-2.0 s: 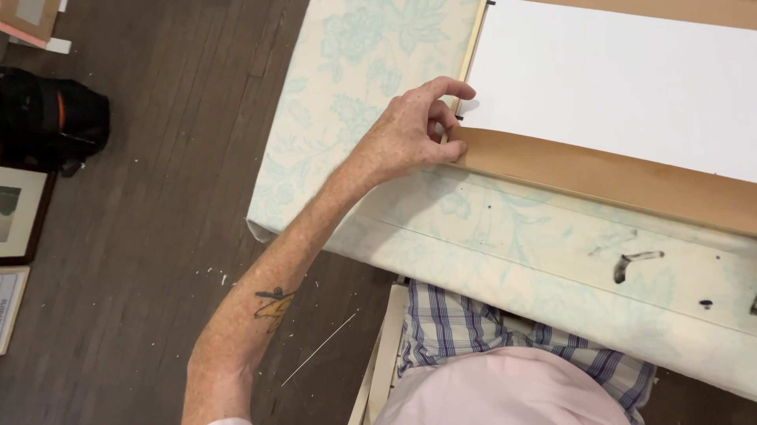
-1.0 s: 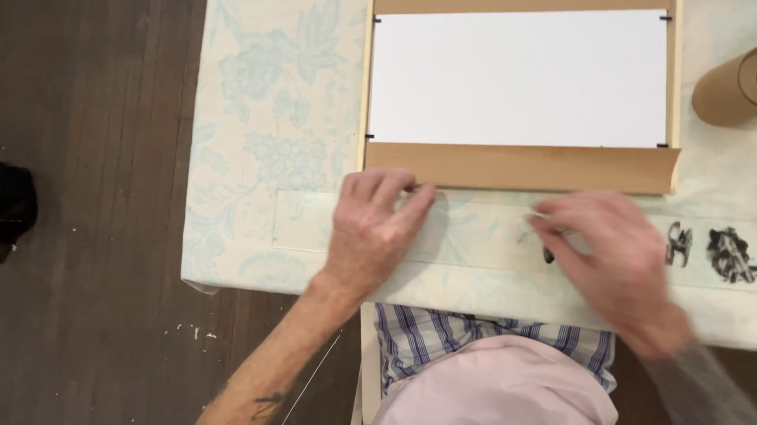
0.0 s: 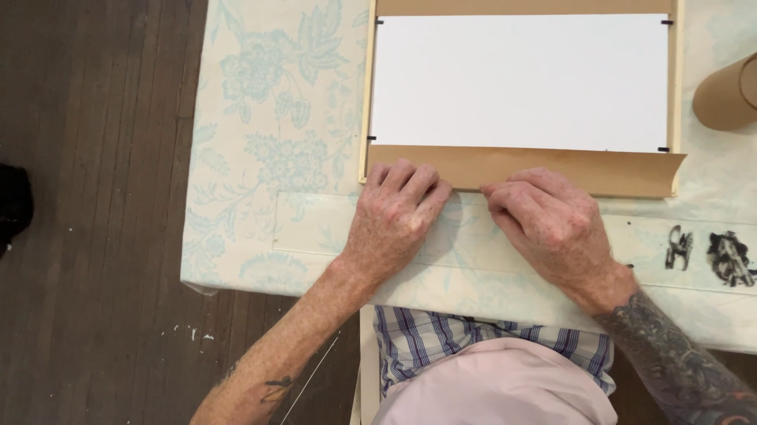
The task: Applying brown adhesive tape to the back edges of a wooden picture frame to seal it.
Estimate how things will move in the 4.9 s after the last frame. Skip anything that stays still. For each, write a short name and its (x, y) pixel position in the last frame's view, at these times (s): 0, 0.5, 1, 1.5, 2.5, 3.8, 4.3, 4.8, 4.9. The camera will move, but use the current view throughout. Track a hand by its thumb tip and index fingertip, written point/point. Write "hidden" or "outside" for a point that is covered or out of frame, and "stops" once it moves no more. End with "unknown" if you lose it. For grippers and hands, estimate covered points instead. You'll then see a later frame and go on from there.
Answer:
left hand: (430, 180)/(440, 188) (440, 192)/(443, 188) (536, 356)/(524, 305) outside (416, 319)/(472, 257) (440, 402)/(436, 319) unknown
right hand: (485, 194)/(496, 205) (564, 202)/(565, 203) (753, 314)/outside (670, 418)/(709, 376) (638, 151)/(651, 119) (470, 335)/(467, 295) outside/(549, 268) outside/(377, 384) (400, 424)/(392, 417)

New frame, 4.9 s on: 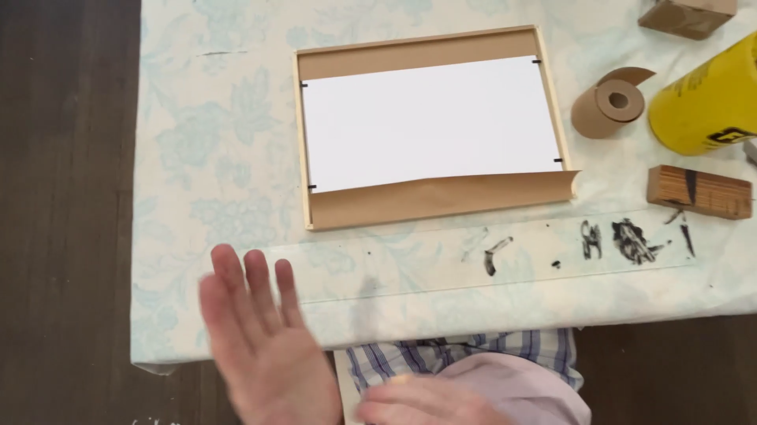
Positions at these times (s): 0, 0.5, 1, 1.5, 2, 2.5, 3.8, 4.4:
left hand: (246, 358)/(207, 288) (335, 241)/(318, 226) (330, 226)/(321, 220) (331, 220)/(317, 218) (323, 218)/(311, 220) (308, 217)/(299, 212) (330, 220)/(324, 219) (330, 220)/(320, 216)
right hand: outside (559, 206)/(563, 199) (552, 205)/(555, 196) (508, 205)/(509, 200) (376, 229)/(372, 213) (336, 222)/(339, 220) (556, 215)/(560, 204) (441, 217)/(441, 204)

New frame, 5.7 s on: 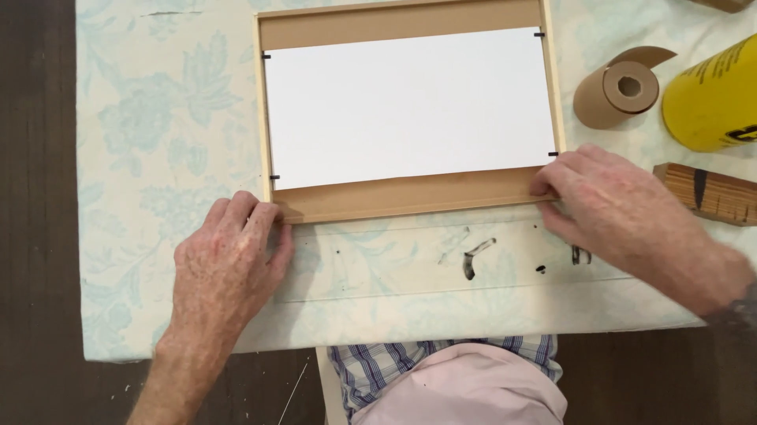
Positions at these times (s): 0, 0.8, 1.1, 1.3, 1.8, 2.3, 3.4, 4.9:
wooden block with black stripe: (710, 194) (710, 194) (710, 194) (703, 202) (488, 190) (378, 182) (503, 178) (426, 201)
left hand: (281, 222)/(266, 225) (287, 223)/(280, 215) (288, 236)/(274, 220) (298, 261)/(277, 227) (343, 263)/(301, 222) (352, 270)/(295, 221) (351, 267)/(305, 221) (347, 259)/(300, 218)
right hand: (542, 217)/(544, 199) (398, 223)/(400, 207) (340, 256)/(295, 220) (664, 239)/(648, 187) (494, 229)/(460, 193) (389, 218)/(350, 188) (531, 202)/(487, 172) (436, 227)/(401, 184)

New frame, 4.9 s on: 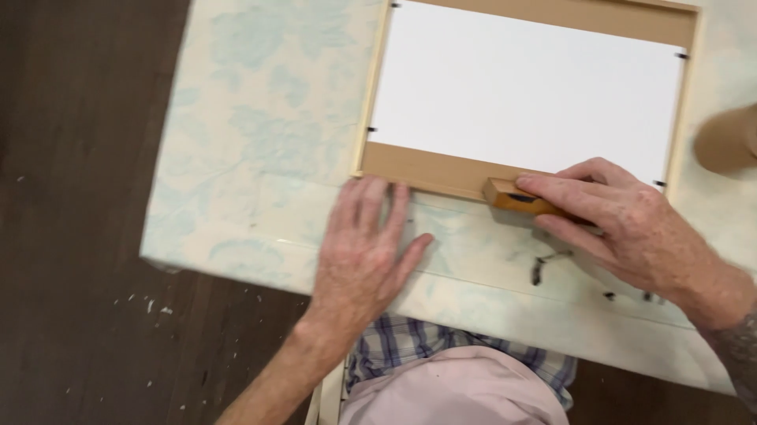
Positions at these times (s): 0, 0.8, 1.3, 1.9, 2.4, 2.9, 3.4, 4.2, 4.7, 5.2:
wooden picture frame with white backing: (528, 98) (528, 98) (528, 98) (528, 98) (528, 98) (522, 99) (555, 49) (570, 65) stops
strip of brown paper tape: (509, 183) (509, 183) (509, 183) (509, 183) (509, 183) (497, 184) (452, 44) (469, 46) stops
wooden block with black stripe: (538, 199) (409, 193) (655, 249) outside stops
roll of brown paper tape: (727, 141) (727, 141) (727, 141) (727, 141) (727, 141) (727, 141) (727, 141) (727, 141) (727, 141) outside
left hand: (433, 236)/(402, 182) (335, 223)/(336, 179) (423, 228)/(387, 157) (626, 273)/(643, 217) (653, 244)/(659, 195) (539, 213)/(536, 219) (437, 41)/(408, 55) (650, 371)/(677, 312) outside outside
right hand: (541, 229)/(522, 176) (401, 222)/(387, 179) (648, 278)/(646, 238) outside outside (605, 3)/outside (630, 108)/(683, 54) outside outside/(590, 341) outside

